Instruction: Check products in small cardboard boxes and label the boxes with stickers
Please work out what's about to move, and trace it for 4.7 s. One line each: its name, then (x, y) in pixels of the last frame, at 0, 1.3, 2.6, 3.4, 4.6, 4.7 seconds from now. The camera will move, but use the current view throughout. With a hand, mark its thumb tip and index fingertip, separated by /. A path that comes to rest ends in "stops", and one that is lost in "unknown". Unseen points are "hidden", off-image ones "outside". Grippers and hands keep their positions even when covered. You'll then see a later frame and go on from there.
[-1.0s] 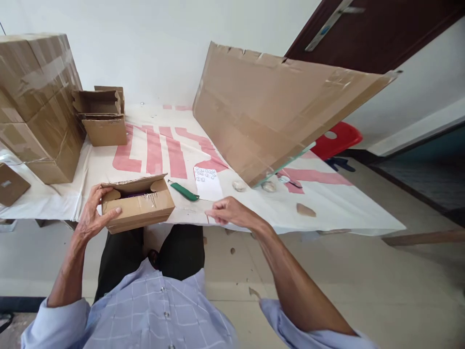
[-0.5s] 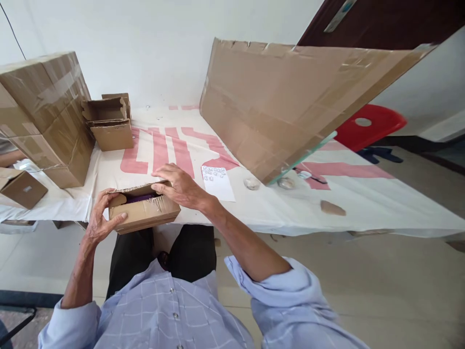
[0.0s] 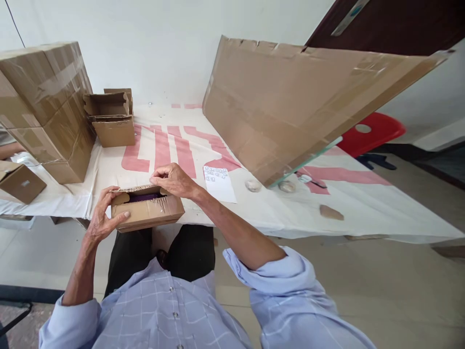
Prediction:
left hand: (129, 211)/(124, 196) (132, 208)/(125, 190) (130, 203)/(123, 187) (127, 213)/(122, 185) (129, 210)/(121, 190) (121, 213)/(113, 189)
right hand: (152, 181)/(155, 187) (158, 192)/(159, 199) (172, 190)/(166, 190) (169, 224)/(172, 232) (182, 204)/(181, 200) (182, 205)/(180, 200)

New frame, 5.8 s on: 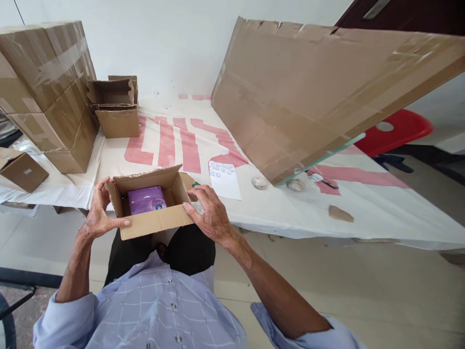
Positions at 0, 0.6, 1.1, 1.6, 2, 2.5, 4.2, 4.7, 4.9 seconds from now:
small open cardboard box: (151, 203) (152, 204) (152, 190) (146, 204) (146, 204) (146, 204) (150, 173) (118, 155) (115, 151)
purple product pack: (147, 201) (143, 200) (149, 178) (154, 175) (135, 144) (138, 142) (117, 140) (112, 130) hidden
left hand: (131, 222)/(109, 175) (131, 228)/(112, 173) (135, 199)/(118, 160) (144, 186)/(140, 147) (120, 144)/(130, 143) (121, 140)/(128, 148) (115, 140)/(107, 135) (124, 184)/(122, 190) (126, 168)/(125, 176)
right hand: (187, 202)/(185, 196) (152, 204)/(164, 203) (166, 168)/(173, 175) (180, 148)/(184, 162) (162, 147)/(157, 125) (155, 144)/(152, 140) (177, 168)/(178, 156) (142, 150)/(147, 139) (160, 161)/(160, 151)

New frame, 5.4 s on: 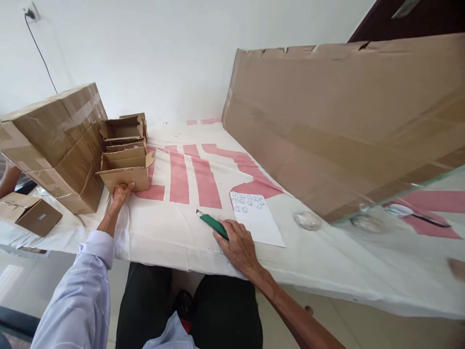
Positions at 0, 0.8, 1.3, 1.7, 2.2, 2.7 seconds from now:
small taped cardboard box: (29, 213) (29, 213) (29, 213) (35, 221) (63, 223) (90, 221)
green utility knife: (214, 224) (215, 231) (214, 234) (213, 234) (215, 231) (214, 226)
left hand: (133, 183)/(132, 192) (138, 203)/(134, 196) (37, 226)/(13, 219) (41, 225)/(25, 224) (72, 231)/(57, 227) (65, 221)/(60, 214)
right hand: (217, 231)/(217, 223) (218, 236)/(220, 229) (218, 238)/(219, 231) (219, 239)/(219, 232) (219, 235)/(219, 229) (218, 231)/(218, 225)

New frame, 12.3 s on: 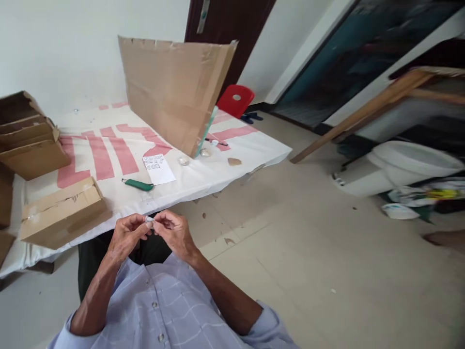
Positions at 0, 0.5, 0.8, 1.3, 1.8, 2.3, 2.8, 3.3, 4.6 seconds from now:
green utility knife: (138, 184) (138, 184) (134, 182) (127, 181) (129, 185) stops
white paper sheet with stickers: (158, 169) (158, 168) (157, 169) (150, 182) stops
small white sticker strip: (150, 222) (138, 210) (138, 200) (138, 188) (153, 183) (152, 193) (154, 194) (153, 187) (150, 189)
left hand: (156, 224)/(152, 225) (145, 206)/(145, 210) (153, 191)/(155, 192) (141, 187)/(142, 190) (157, 183)/(154, 188) (155, 194)/(156, 200) (155, 195)/(156, 201) (155, 187)/(153, 194) (149, 189)/(150, 193)
right hand: (150, 223)/(152, 227) (167, 170)/(167, 165) (165, 174)/(164, 168) (160, 185)/(158, 180) (156, 185)/(155, 187) (153, 189)/(153, 192) (156, 191)/(157, 194) (155, 183)/(157, 187) (158, 174)/(159, 178)

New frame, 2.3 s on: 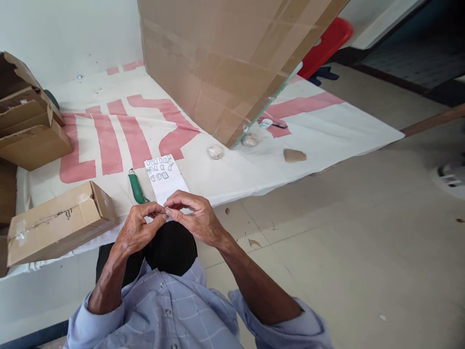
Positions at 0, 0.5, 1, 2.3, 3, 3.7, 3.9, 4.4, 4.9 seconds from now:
small white sticker strip: (164, 213) (167, 210) (167, 197) (161, 197) (170, 206) (160, 201) (158, 199) (166, 203) (167, 203)
left hand: (168, 215)/(170, 221) (169, 213)/(170, 218) (168, 197)/(166, 203) (161, 197)/(162, 202) (168, 206)/(171, 210) (162, 203)/(163, 202) (162, 204)/(162, 200) (167, 205)/(169, 205) (164, 204)/(170, 207)
right hand: (166, 209)/(165, 212) (170, 208)/(172, 212) (170, 192)/(172, 197) (174, 179)/(175, 183) (171, 172)/(171, 175) (176, 172)/(171, 175) (173, 183)/(170, 184) (166, 198)/(168, 204) (167, 197)/(170, 204)

